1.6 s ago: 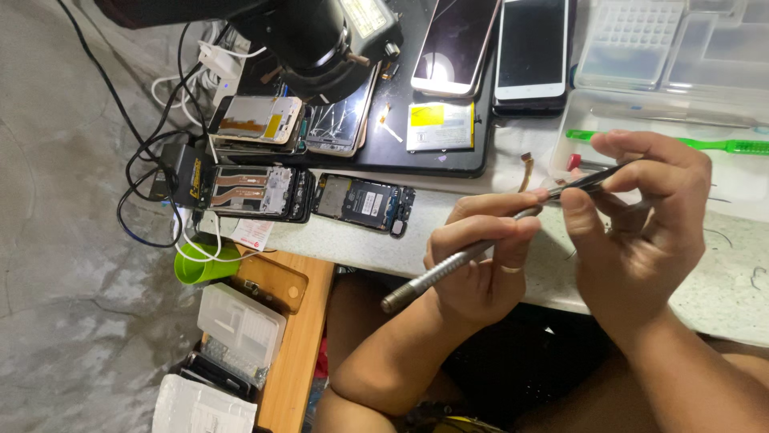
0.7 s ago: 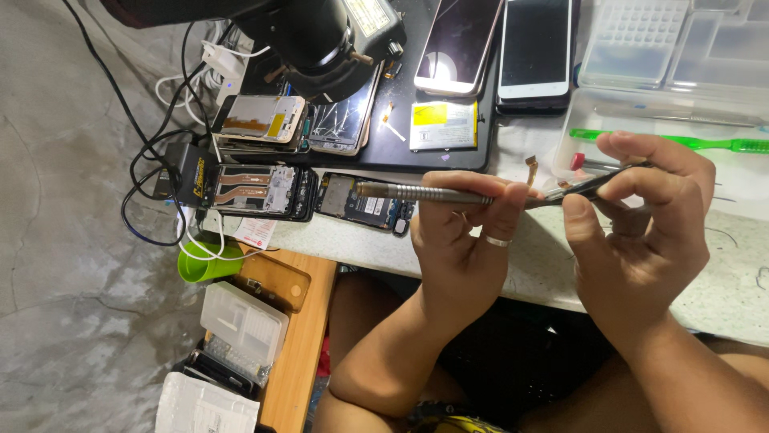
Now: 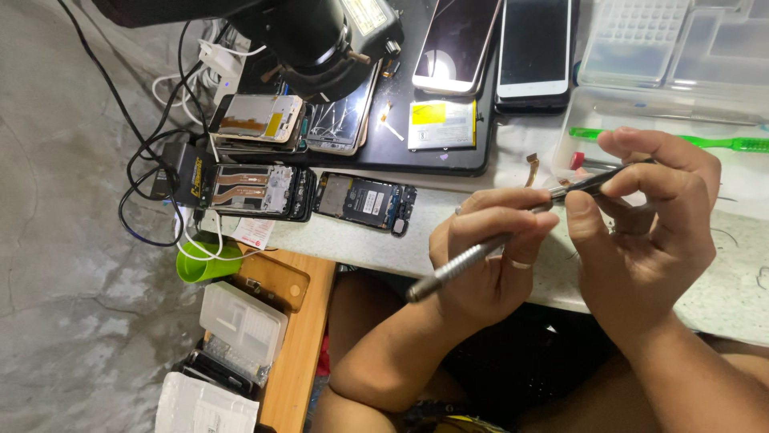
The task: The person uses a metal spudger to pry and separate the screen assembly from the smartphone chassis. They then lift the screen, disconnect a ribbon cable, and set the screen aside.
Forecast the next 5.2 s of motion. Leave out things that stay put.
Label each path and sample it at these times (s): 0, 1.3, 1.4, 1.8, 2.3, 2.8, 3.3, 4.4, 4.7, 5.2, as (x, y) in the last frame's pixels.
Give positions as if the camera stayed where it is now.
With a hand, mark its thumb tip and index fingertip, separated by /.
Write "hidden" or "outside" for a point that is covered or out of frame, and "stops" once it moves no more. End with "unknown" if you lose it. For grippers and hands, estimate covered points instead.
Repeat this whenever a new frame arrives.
ribbed metal blade handle: (466, 259) (452, 260) (439, 226) (447, 193) (471, 291) (435, 227) (428, 186) (454, 210) (440, 255) (460, 218)
black smartphone chassis: (591, 179) (587, 187) (587, 186) (589, 186) (588, 185) (586, 187) (586, 187) (590, 184) (570, 197) (545, 197)
phone screen assembly: (594, 184) (589, 193) (589, 192) (592, 192) (591, 189) (588, 191) (588, 192) (592, 190) (572, 207) (548, 200)
left hand: (545, 224)/(519, 211) (528, 226)/(503, 215) (521, 214)/(497, 204) (524, 202)/(502, 191) (536, 245)/(515, 234) (513, 217)/(491, 210) (505, 196)/(487, 197) (533, 204)/(508, 198) (527, 232)/(497, 222) (522, 208)/(502, 200)
right hand: (571, 190)/(611, 185) (559, 206)/(598, 198) (560, 208)/(602, 195) (563, 207)/(600, 199) (561, 205)/(595, 199) (561, 209)/(595, 202) (563, 207)/(592, 199) (569, 204)/(600, 193) (571, 211)/(603, 207) (561, 201)/(587, 182)

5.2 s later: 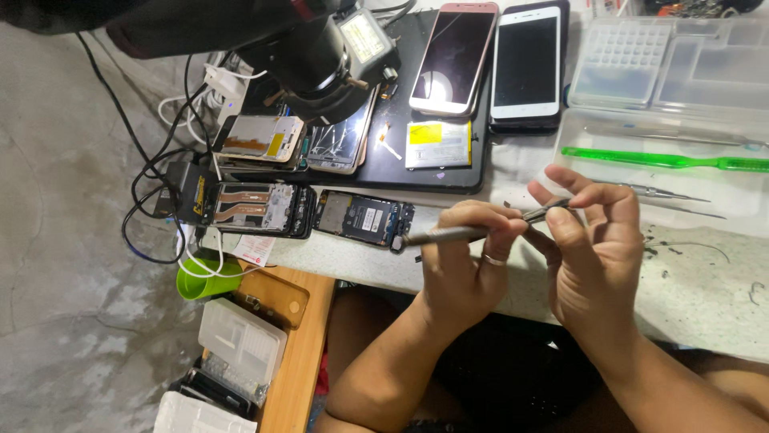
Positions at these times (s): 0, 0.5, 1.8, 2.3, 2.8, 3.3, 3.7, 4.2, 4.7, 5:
ribbed metal blade handle: (457, 235) (478, 268) (443, 230) (449, 290) (426, 212) (431, 269) (461, 280) (482, 278) (446, 215) (434, 188)
black smartphone chassis: (541, 213) (546, 210) (566, 198) (558, 201) (560, 199) (576, 176) (581, 178) (577, 181) stops
phone screen assembly: (543, 216) (549, 213) (568, 204) (561, 207) (562, 205) (579, 181) (584, 184) (579, 187) stops
left hand: (518, 225)/(497, 216) (530, 232)/(513, 230) (500, 222)/(477, 217) (509, 244)/(484, 241) (492, 211)/(471, 208) (499, 236)/(474, 232) (534, 239)/(503, 233) (535, 223)/(514, 225) (510, 205)/(489, 202) (501, 194)/(480, 189)
right hand: (556, 217)/(581, 199) (553, 214)/(579, 208) (549, 219)/(576, 213) (544, 222)/(571, 215) (550, 217)/(573, 209) (599, 180)/(619, 178) (595, 187)/(616, 185) (588, 191)/(606, 190) stops

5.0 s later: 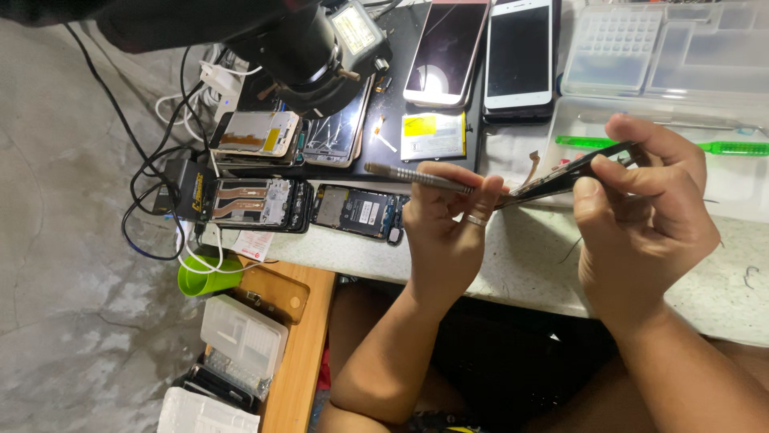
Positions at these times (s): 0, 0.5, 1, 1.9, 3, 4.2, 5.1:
ribbed metal blade handle: (430, 180) (399, 256) (698, 126) (666, 142) (641, 36) (658, 80) (692, 130)
black smartphone chassis: (570, 171) (532, 189) (535, 221) (507, 248) (531, 211) (513, 240) (469, 294)
phone screen assembly: (572, 178) (534, 194) (538, 231) (511, 256) (534, 218) (519, 257) (489, 318)
left hand: (497, 184)/(476, 180) (451, 247)/(441, 228) (616, 128)/(627, 117) (608, 132)/(606, 134) (593, 82)/(599, 53) (606, 117)/(623, 98) (376, 211)/(379, 199)
right hand: (585, 182)/(602, 174) (519, 202)/(559, 190) (493, 247)/(510, 246) (466, 283)/(479, 281) (508, 233)/(543, 222) (472, 282)/(504, 281) (448, 368)/(455, 364)

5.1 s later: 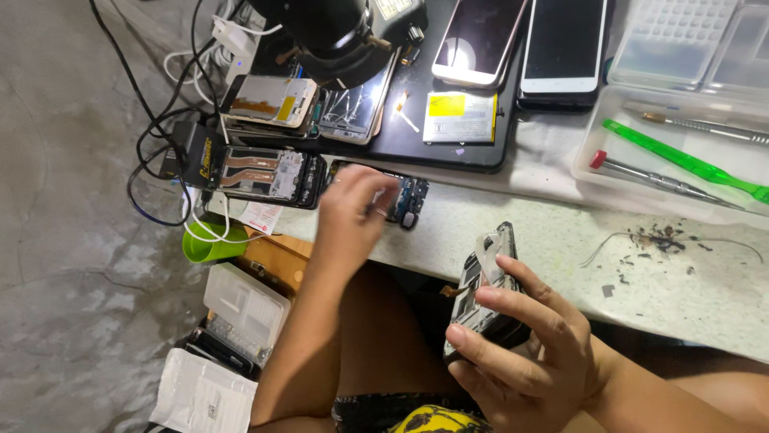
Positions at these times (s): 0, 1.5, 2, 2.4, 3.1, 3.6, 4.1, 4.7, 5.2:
thin metal spudger: hidden hidden (539, 111) (444, 203) (496, 240) (487, 252) (487, 263) (469, 245) (464, 190)
black smartphone chassis: (483, 289) (515, 267) (558, 217) (585, 179) (614, 171) (599, 179) (597, 179) (594, 185) (590, 180)
phone screen assembly: (502, 315) (529, 284) (561, 226) (587, 184) (616, 177) (601, 187) (598, 187) stops
left hand: (389, 192)/(394, 180) (640, 170)/(648, 152) (571, 123)/(553, 98) (507, 192)/(481, 182) (584, 211)/(569, 196) (557, 220)/(542, 213) (549, 222)/(538, 220) (537, 222)/(529, 220) (540, 204)/(526, 200)
right hand: (455, 361)/(463, 359) (474, 315)/(489, 320) (540, 236)/(585, 233) (641, 158)/(695, 151) (620, 173)/(670, 160) (617, 178)/(667, 165) (610, 182)/(651, 173) (598, 191)/(638, 181) (612, 183)/(647, 172)

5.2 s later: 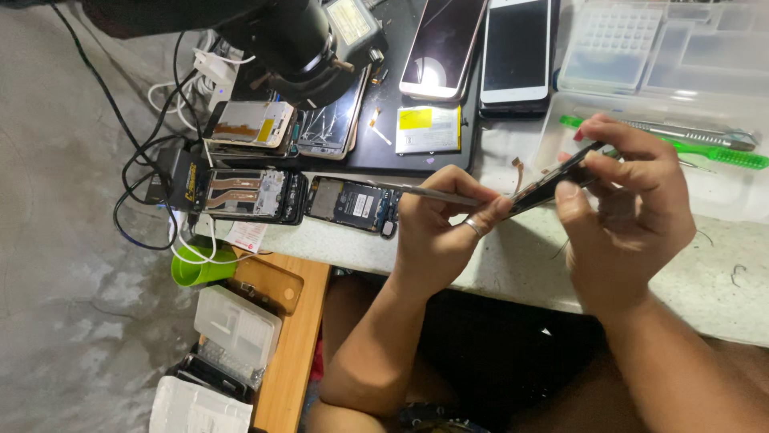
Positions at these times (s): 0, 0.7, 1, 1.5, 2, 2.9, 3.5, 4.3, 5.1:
thin metal spudger: (437, 196) (452, 267) (446, 262) (442, 239) (402, 240) (434, 266) (421, 213) (402, 244) (458, 237)
black smartphone chassis: (550, 179) (554, 174) (551, 176) (551, 176) (543, 178) (546, 178) (541, 179) (528, 173) (535, 179)
left hand: (509, 205)/(496, 202) (517, 225)/(502, 222) (510, 226)/(494, 221) (507, 223)/(487, 216) (485, 226)/(464, 217) (490, 240)/(480, 230) (462, 212)/(457, 208) (442, 230)/(435, 221) (487, 222)/(475, 213)
right hand: (570, 180)/(598, 167) (578, 175)/(603, 162) (580, 173)/(609, 161) (576, 174)/(610, 156) (575, 176)/(612, 158) (584, 168)/(618, 161) (584, 173)/(613, 157) (588, 176)/(604, 140) (569, 173)/(627, 126)

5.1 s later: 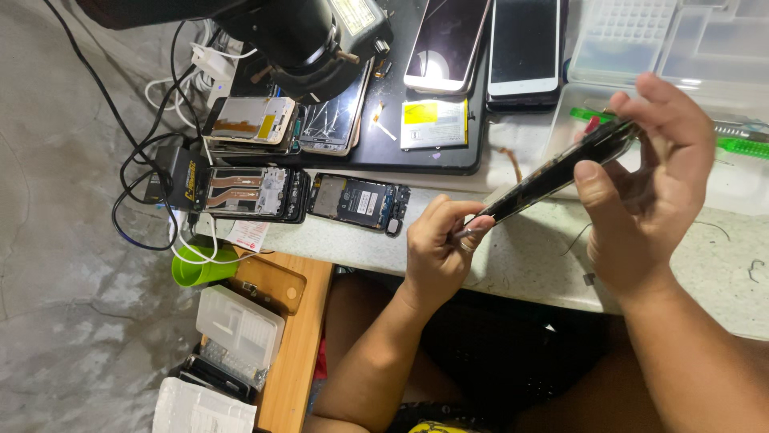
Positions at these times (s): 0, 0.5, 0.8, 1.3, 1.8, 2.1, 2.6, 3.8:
thin metal spudger: (464, 233) (463, 239) (455, 252) (450, 248) (437, 231) (416, 210) (398, 196) (384, 221)
black smartphone chassis: (543, 173) (544, 161) (536, 155) (532, 141) (517, 122) (507, 121) (487, 124) (481, 166)
phone screen assembly: (550, 183) (548, 167) (548, 170) (561, 166) (566, 160) (573, 151) (566, 148) (670, 112)
left hand: (494, 218)/(481, 209) (485, 215)/(476, 210) (482, 221)/(472, 216) (483, 211)/(470, 210) (470, 191)/(463, 198) (448, 174)/(448, 188) (430, 175)/(434, 188) (413, 198)/(410, 200)
right hand: (580, 167)/(640, 118) (510, 204)/(611, 118) (515, 210)/(568, 121) (537, 195)/(556, 105) (567, 181)/(536, 135) (589, 160)/(552, 126) (550, 162)/(549, 124) (657, 125)/(621, 95)

